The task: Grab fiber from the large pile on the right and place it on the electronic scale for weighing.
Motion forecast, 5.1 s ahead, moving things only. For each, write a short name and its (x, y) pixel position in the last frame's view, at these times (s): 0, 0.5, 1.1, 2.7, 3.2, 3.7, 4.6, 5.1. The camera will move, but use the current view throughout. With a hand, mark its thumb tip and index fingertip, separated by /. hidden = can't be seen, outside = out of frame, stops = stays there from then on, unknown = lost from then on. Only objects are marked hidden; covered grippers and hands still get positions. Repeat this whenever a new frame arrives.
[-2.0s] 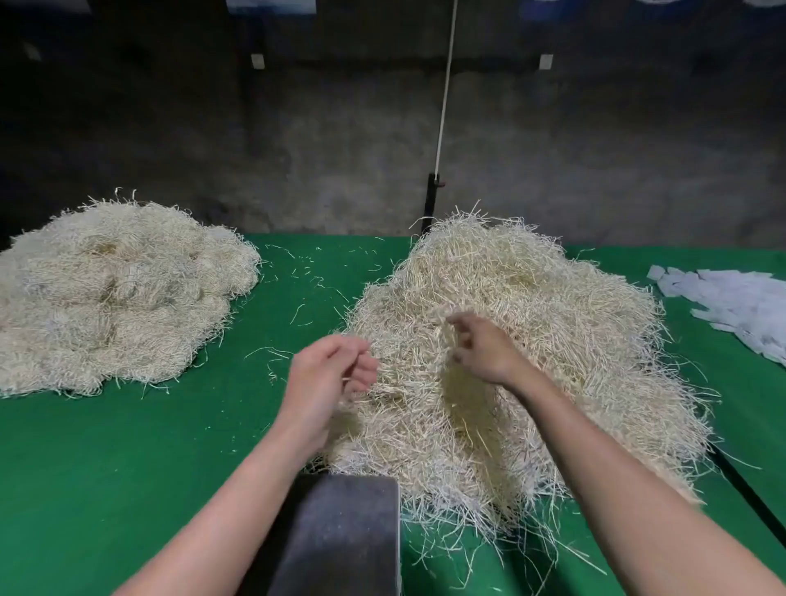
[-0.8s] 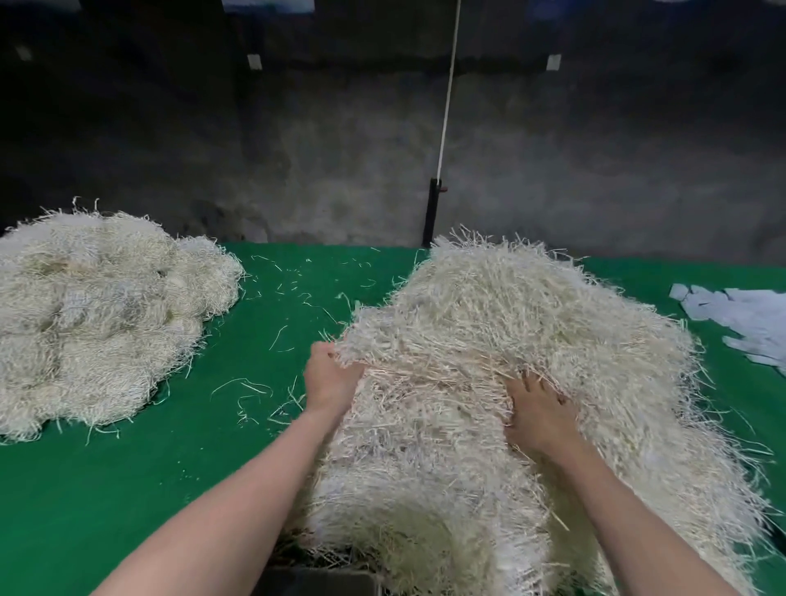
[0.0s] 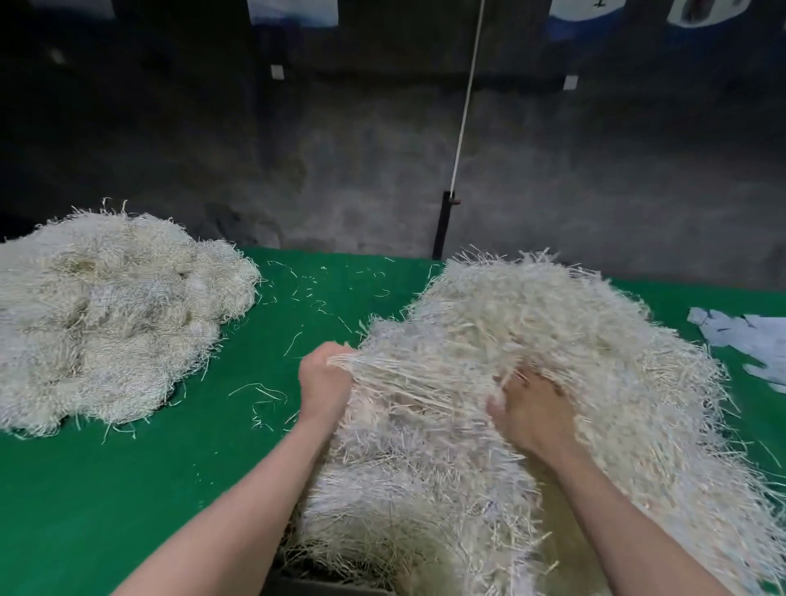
bundle of pale fiber strands: (368, 371) (379, 366) (335, 377) (372, 411) (355, 359) (337, 305) (283, 536) (271, 489)
left hand: (339, 380)/(356, 355) (358, 335)/(369, 333) (305, 350)/(286, 346) (392, 364)/(406, 303) unknown
right hand: (487, 393)/(502, 378) (399, 387)/(425, 280) (474, 446)/(481, 444) unknown

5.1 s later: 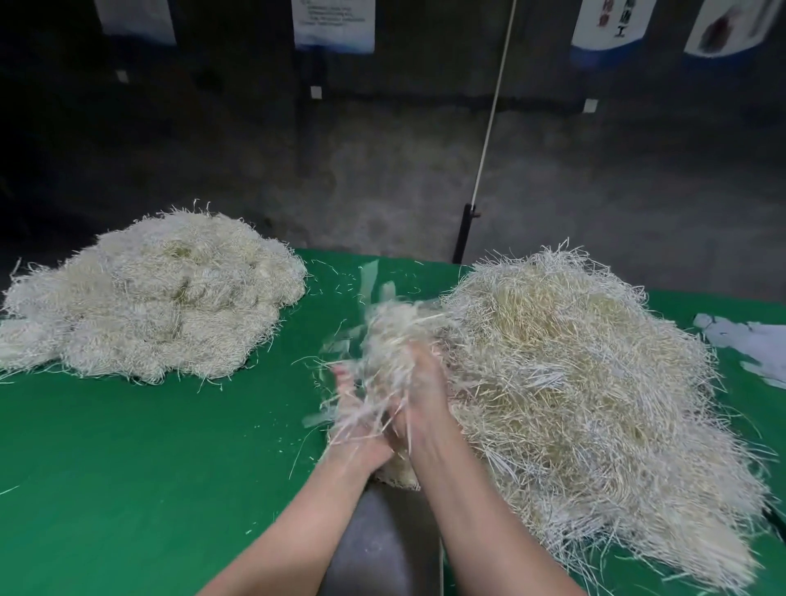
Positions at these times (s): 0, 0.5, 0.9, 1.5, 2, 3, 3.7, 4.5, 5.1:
bundle of pale fiber strands: (381, 386) (379, 346) (428, 400) (443, 359) (451, 351) (411, 333) (425, 386) (453, 311) (418, 315)

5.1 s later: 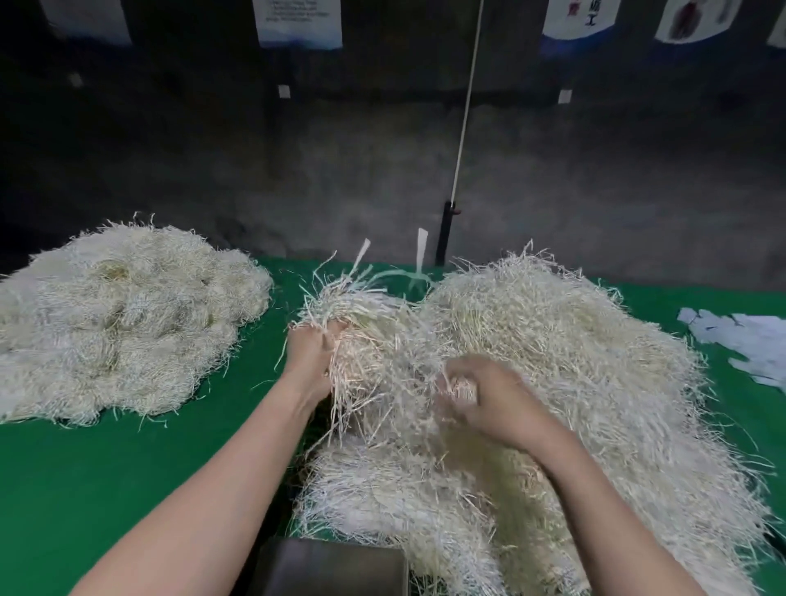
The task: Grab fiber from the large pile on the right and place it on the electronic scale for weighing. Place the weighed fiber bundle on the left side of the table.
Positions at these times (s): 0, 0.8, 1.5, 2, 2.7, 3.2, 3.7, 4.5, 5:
bundle of pale fiber strands: (362, 344) (267, 529) outside outside outside outside (311, 595) (284, 510) (315, 498)
left hand: (338, 330)/(339, 340) (285, 475)/(302, 446) (307, 568)/(319, 524) (285, 565)/(285, 566) (264, 525)/(272, 523) (266, 524)/(273, 526) (274, 492)/(251, 458) (285, 470)/(317, 496) (282, 433)/(334, 468)
right hand: (443, 399)/(432, 385) (268, 481)/(286, 458) outside/(352, 512) outside/(335, 525) outside/(339, 509) outside/(336, 511) outside/(373, 509) (277, 490)/(281, 523) (331, 477)/(313, 510)

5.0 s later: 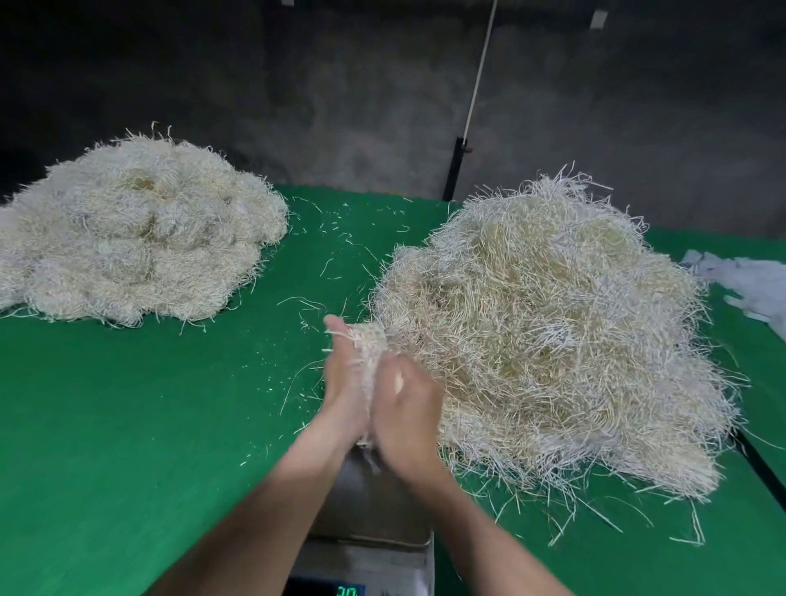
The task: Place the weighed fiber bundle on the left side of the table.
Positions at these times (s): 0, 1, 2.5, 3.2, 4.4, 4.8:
bundle of pale fiber strands: (368, 369) (395, 380) (383, 358) (395, 370) hidden hidden
left hand: (339, 316)/(384, 347) (379, 327)/(399, 351) (377, 340)/(390, 345) (370, 333)/(388, 347) unknown
right hand: (384, 352)/(369, 376) (404, 327)/(392, 362) (403, 341)/(391, 372) (421, 326)/(431, 330) unknown

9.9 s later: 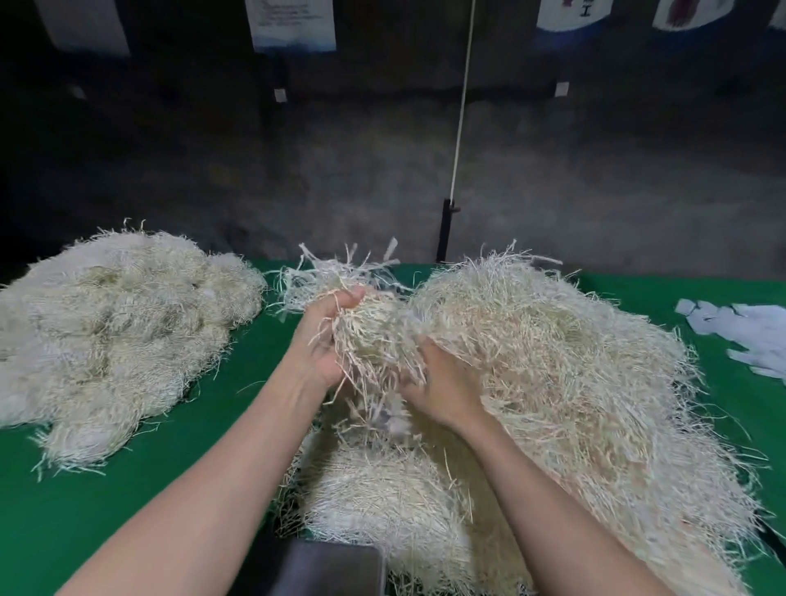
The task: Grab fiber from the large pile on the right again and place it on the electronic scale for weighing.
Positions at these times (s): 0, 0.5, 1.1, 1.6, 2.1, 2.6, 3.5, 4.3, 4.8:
bundle of pale fiber strands: (359, 326) (344, 322) (405, 413) (402, 346) (386, 321) (363, 303) (356, 328) (278, 424) outside
left hand: (371, 302)/(379, 301) (362, 308)/(361, 300) (423, 447)/(416, 385) (411, 308)/(387, 308) (354, 294)/(361, 308) (360, 248)/(348, 275) (338, 310)/(359, 313) (278, 400)/(295, 380) (229, 592)/(251, 555)
right hand: (397, 383)/(407, 329) (440, 389)/(450, 351) (446, 380)/(420, 355) (481, 407)/(479, 352) (473, 414)/(465, 406) (404, 390)/(433, 260) (458, 395)/(449, 398) (324, 394)/(311, 402) (240, 592)/(315, 516)

